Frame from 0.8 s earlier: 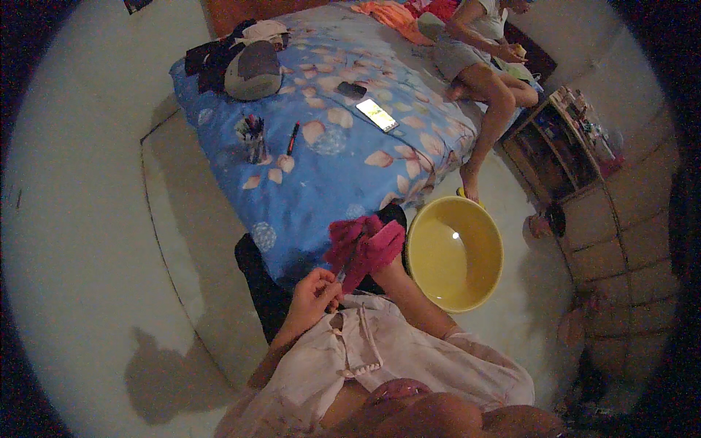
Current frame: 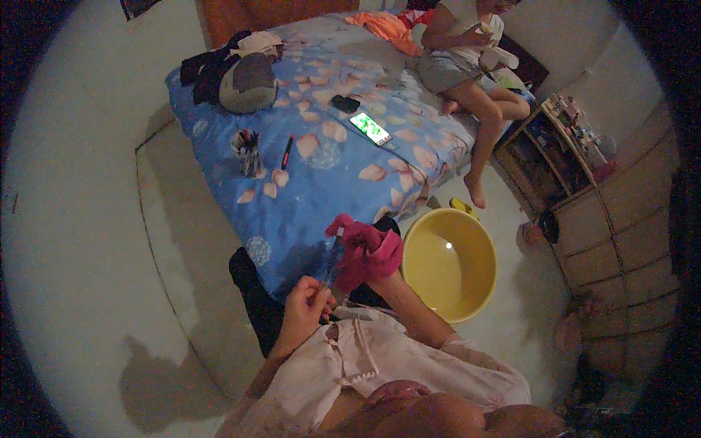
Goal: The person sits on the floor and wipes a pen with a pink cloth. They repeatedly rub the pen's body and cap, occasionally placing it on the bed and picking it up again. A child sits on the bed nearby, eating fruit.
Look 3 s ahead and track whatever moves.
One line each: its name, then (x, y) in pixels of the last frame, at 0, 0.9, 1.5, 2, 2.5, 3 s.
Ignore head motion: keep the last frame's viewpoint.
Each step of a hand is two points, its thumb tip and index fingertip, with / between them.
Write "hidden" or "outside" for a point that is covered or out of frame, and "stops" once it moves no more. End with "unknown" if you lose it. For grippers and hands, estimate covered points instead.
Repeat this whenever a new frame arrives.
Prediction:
pink cloth: (366, 252) (341, 277) (348, 261) stops
clear pen: (330, 268) (326, 262) (331, 284) (338, 261) (333, 257) (334, 253)
left hand: (330, 294)/(328, 291) (321, 282)/(318, 281) (328, 285)/(333, 293) (336, 270)/(331, 267) (327, 268)/(325, 265) (327, 269)/(323, 255)
right hand: (347, 250)/(344, 238) (346, 258)/(334, 247) (346, 251)/(341, 255) (344, 248)/(338, 243) (337, 251)/(332, 244) (333, 255)/(334, 246)

